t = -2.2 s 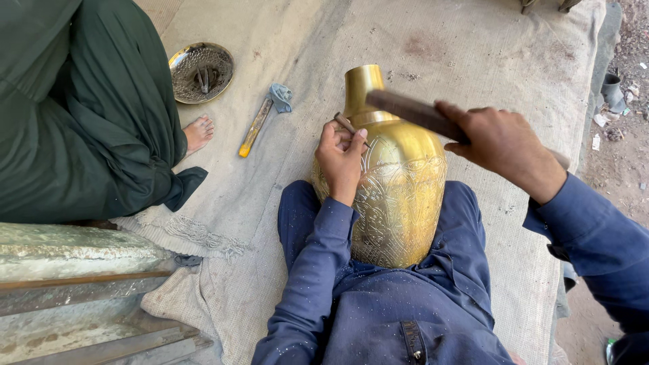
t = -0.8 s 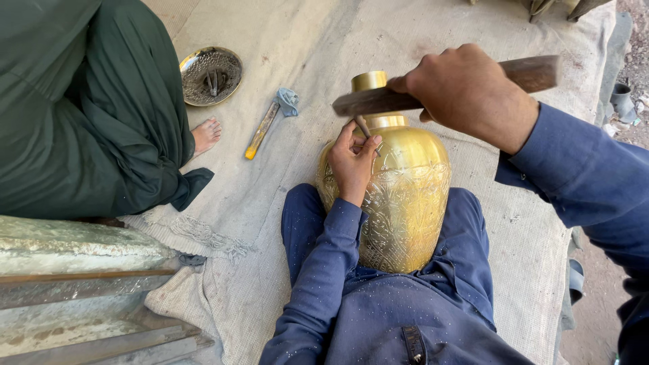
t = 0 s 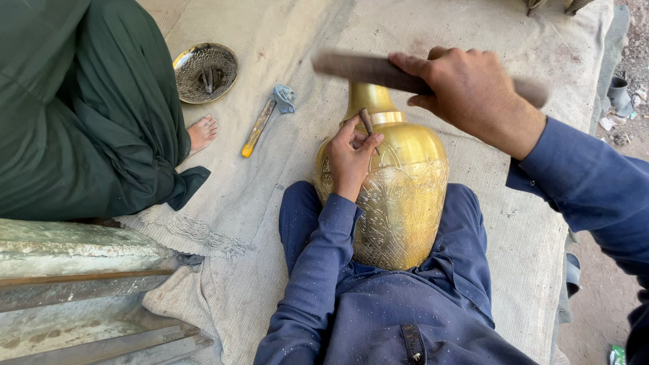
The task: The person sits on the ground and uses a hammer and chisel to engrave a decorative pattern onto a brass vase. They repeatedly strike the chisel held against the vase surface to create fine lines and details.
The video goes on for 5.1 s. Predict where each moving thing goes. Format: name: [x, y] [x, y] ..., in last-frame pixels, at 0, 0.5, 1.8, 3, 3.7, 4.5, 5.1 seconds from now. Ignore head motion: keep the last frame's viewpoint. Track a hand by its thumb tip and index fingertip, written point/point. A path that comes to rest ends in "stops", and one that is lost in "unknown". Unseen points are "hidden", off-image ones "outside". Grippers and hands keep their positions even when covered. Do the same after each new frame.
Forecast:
dark wooden mallet stick: [431, 78] [427, 89] [437, 105] [413, 97] [433, 92] [457, 189] [503, 180]
small metal chisel: [369, 129] [373, 130] [351, 148] [355, 145] [363, 140] [384, 131] [409, 140]
left hand: [382, 135]/[364, 114] [384, 138]/[369, 115] [364, 147]/[349, 143] [369, 146]/[349, 133] [377, 146]/[359, 127] [391, 142]/[387, 115] [408, 152]/[424, 125]
right hand: [415, 107]/[393, 56] [423, 123]/[405, 81] [419, 125]/[403, 75] [388, 109]/[356, 85] [416, 121]/[385, 79] [442, 207]/[460, 162] [469, 202]/[492, 179]

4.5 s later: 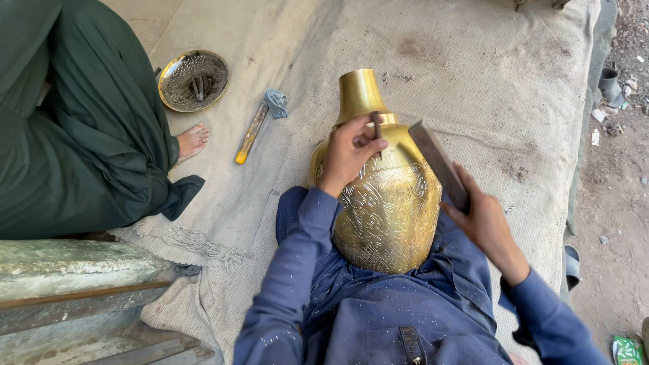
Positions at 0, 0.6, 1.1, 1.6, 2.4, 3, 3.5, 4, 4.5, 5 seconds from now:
dark wooden mallet stick: [453, 188] [499, 177] [485, 163] [478, 171] [494, 161] [489, 164] [492, 155] [455, 204] [449, 214] [487, 182]
small metal chisel: [377, 133] [403, 140] [403, 141] [402, 141] [401, 142] [398, 141] [393, 138] [340, 132] [377, 122] [395, 132]
left hand: [385, 144]/[380, 117] [403, 153]/[417, 125] [403, 154]/[416, 124] [402, 154]/[413, 126] [401, 156]/[411, 129] [399, 154]/[405, 128] [396, 149]/[397, 122] [350, 136]/[342, 120] [383, 133]/[382, 106] [395, 145]/[409, 117]
right hand: [439, 206]/[455, 160] [466, 200]/[488, 177] [465, 190]/[479, 154] [467, 186]/[483, 148] [471, 185]/[494, 143] [476, 187]/[490, 136] [472, 176]/[484, 122] [441, 221]/[460, 178] [435, 229]/[459, 189] [461, 193]/[486, 167]

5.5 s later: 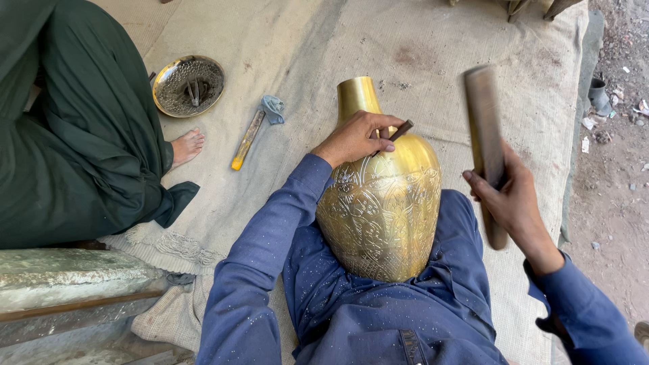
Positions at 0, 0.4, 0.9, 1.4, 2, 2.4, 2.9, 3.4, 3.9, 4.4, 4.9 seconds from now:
dark wooden mallet stick: [488, 158] [480, 123] [482, 115] [477, 118] [494, 122] [462, 170] [478, 161] [471, 107] [463, 116] [486, 140] [495, 120]
small metal chisel: [393, 137] [381, 130] [383, 133] [383, 132] [369, 132] [386, 140] [390, 143] [373, 137] [374, 137] [375, 141] [364, 142]
left hand: [393, 151]/[406, 124] [385, 140]/[388, 116] [386, 144]/[390, 118] [386, 144]/[389, 121] [377, 141]/[371, 119] [387, 151]/[393, 121] [391, 155]/[401, 126] [381, 147]/[377, 121] [381, 148]/[378, 120] [381, 150]/[378, 123] [373, 149]/[362, 127]
right hand: [464, 176]/[487, 132] [466, 144]/[470, 96] [463, 148]/[476, 93] [462, 154]/[460, 105] [463, 143]/[448, 93] [448, 187]/[460, 141] [460, 180]/[478, 139] [454, 136]/[459, 83] [456, 149]/[446, 102] [459, 149]/[451, 102] [462, 142]/[437, 99]

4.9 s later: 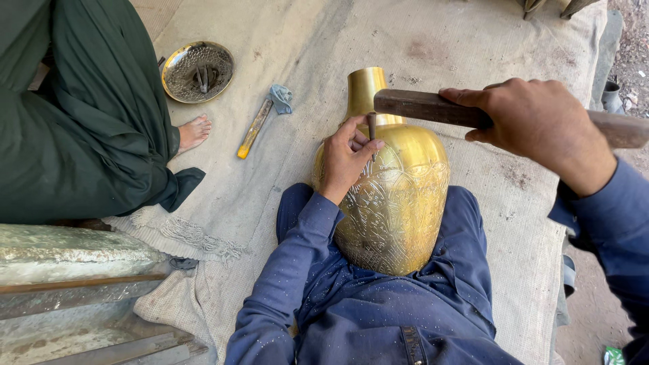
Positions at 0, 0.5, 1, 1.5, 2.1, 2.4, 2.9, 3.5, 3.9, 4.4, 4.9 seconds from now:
dark wooden mallet stick: [507, 116] [483, 149] [497, 133] [498, 125] [470, 108] [503, 133] [489, 102] [477, 110] [420, 75] [416, 74] [461, 68]
small metal chisel: [372, 135] [388, 138] [393, 140] [376, 138] [373, 139] [376, 142] [359, 146] [351, 139] [357, 133] [358, 132] [369, 122]
left hand: [381, 142]/[371, 119] [391, 150]/[393, 122] [393, 154]/[398, 124] [385, 145]/[376, 118] [382, 147]/[371, 124] [383, 149]/[377, 124] [371, 150]/[355, 133] [364, 136]/[349, 134] [370, 132]/[351, 123] [373, 132]/[362, 125] [382, 127]/[371, 110]
right hand: [472, 137]/[448, 92] [464, 170]/[486, 120] [469, 166]/[487, 120] [466, 132]/[457, 91] [460, 131]/[442, 86] [461, 145]/[441, 97] [429, 118]/[399, 84] [445, 129]/[415, 92] [406, 101]/[376, 51] [395, 88]/[350, 56] [437, 102]/[408, 62]

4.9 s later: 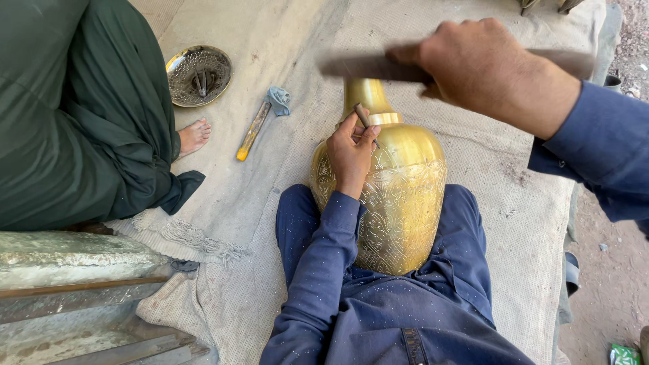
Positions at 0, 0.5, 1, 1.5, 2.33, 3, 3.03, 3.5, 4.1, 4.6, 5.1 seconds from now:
dark wooden mallet stick: [454, 66] [477, 75] [506, 70] [494, 105] [473, 81] [496, 84] [475, 82] [466, 85] [511, 110] [492, 137] [447, 95]
small metal chisel: [366, 122] [363, 129] [374, 121] [360, 134] [368, 130] [380, 127] [379, 128] [376, 130] [388, 130] [366, 144] [365, 143]
left hand: [379, 127]/[368, 110] [376, 128]/[363, 119] [386, 128]/[376, 108] [373, 134]/[357, 125] [382, 134]/[365, 118] [390, 134]/[381, 110] [389, 134]/[379, 111] [389, 138]/[375, 115] [396, 139]/[391, 114] [379, 146]/[360, 131] [379, 144]/[360, 130]
right hand: [431, 100]/[402, 62] [426, 98]/[387, 65] [458, 109]/[424, 59] [456, 132]/[426, 88] [430, 108]/[397, 72] [454, 110]/[432, 60] [456, 112]/[432, 63] [449, 115]/[424, 61] [473, 131]/[462, 76] [457, 148]/[441, 107] [423, 109]/[395, 66]

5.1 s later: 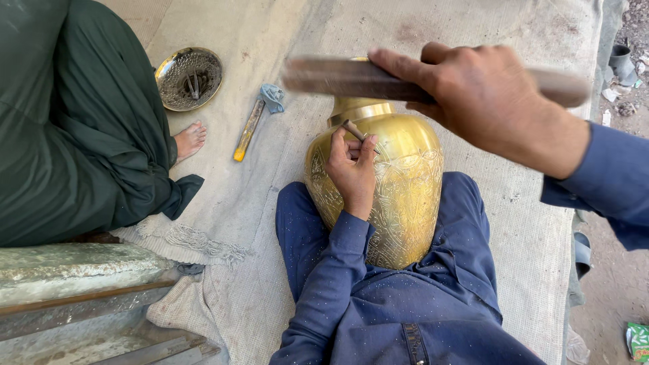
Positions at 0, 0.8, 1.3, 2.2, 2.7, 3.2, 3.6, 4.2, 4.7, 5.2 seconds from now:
dark wooden mallet stick: [436, 82] [508, 108] [499, 102] [498, 144] [462, 246] [464, 235] [467, 237] [464, 237] [470, 219] [449, 219]
small metal chisel: [360, 136] [381, 130] [378, 131] [398, 135] [332, 144] [345, 144] [355, 152] [350, 153] stops
left hand: [374, 136]/[353, 122] [391, 137]/[380, 111] [390, 139]/[376, 117] [403, 146]/[406, 117] [341, 146]/[332, 131] [357, 147]/[347, 132] [367, 155]/[357, 140] [359, 159]/[353, 144] stops
right hand: [412, 98]/[379, 56] [471, 130]/[445, 75] [455, 128]/[431, 70] [468, 174]/[490, 109] [438, 247]/[461, 218] [443, 225]/[455, 213] [448, 226]/[452, 224] [441, 227]/[448, 222] [455, 232]/[476, 194] [435, 240]/[459, 193]

